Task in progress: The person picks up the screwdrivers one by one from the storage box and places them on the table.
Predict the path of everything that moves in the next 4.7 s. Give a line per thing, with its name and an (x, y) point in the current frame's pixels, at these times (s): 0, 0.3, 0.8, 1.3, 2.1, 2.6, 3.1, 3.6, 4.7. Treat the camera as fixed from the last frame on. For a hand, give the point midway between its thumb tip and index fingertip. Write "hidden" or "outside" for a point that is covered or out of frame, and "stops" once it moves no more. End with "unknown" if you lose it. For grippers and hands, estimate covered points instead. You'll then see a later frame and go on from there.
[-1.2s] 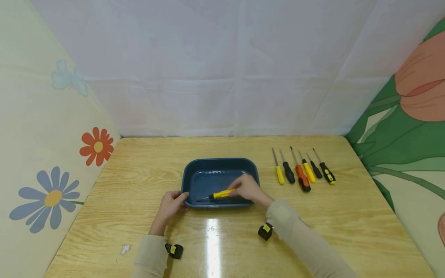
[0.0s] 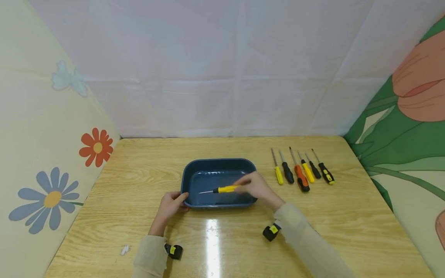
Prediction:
yellow screwdriver with black collar: (220, 190) (223, 187) (229, 183) (237, 179) (248, 171) (256, 165) (264, 162) (270, 162) (273, 166)
right hand: (236, 190) (239, 188) (246, 184) (255, 181) (266, 177) (272, 173) (278, 172) (283, 171) (283, 173)

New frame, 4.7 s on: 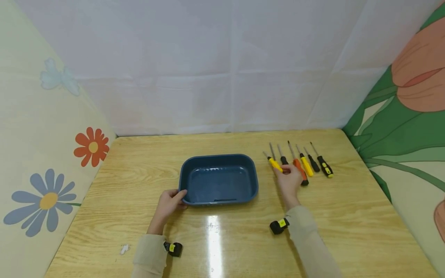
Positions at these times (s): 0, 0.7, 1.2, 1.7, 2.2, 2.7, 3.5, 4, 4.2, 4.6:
yellow screwdriver with black collar: (271, 161) (269, 165) (267, 165) (268, 164) (264, 168) stops
right hand: (282, 168) (277, 176) (273, 179) (274, 179) (278, 173) (280, 171) (276, 169) (262, 171) (256, 173) (245, 179)

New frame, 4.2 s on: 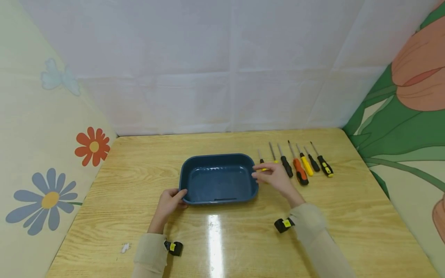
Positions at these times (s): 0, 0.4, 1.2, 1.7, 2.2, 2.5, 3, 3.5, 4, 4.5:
right hand: (256, 172) (245, 179) (234, 199) (234, 206) (234, 206) (234, 205) (234, 204) (232, 203) (230, 197) (229, 194)

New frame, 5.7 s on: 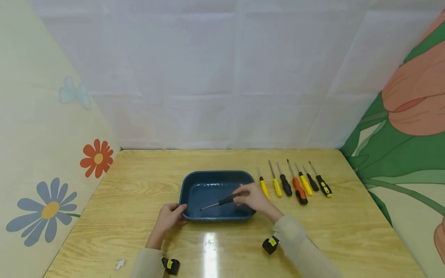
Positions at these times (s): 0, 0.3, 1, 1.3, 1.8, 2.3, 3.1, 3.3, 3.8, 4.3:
slim black-handled screwdriver: (221, 202) (223, 201) (228, 197) (232, 195) (240, 191) (250, 188) (269, 184) (274, 183) (287, 181) (296, 178)
right hand: (234, 199) (237, 198) (244, 195) (248, 193) (257, 191) (267, 187) (286, 187) (291, 186) (304, 184) (315, 184)

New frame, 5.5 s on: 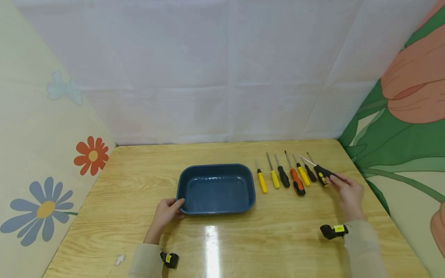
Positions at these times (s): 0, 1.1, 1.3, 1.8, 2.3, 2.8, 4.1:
slim black-handled screwdriver: (317, 168) (330, 167) (331, 166) (332, 166) (330, 169) (328, 169) (326, 169)
right hand: (336, 175) (347, 175) (348, 175) (348, 174) (344, 176) (342, 178) (340, 178)

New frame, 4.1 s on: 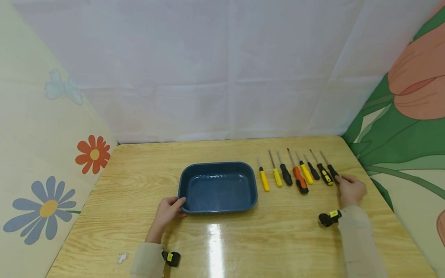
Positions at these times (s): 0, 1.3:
right hand: (344, 176) (334, 163)

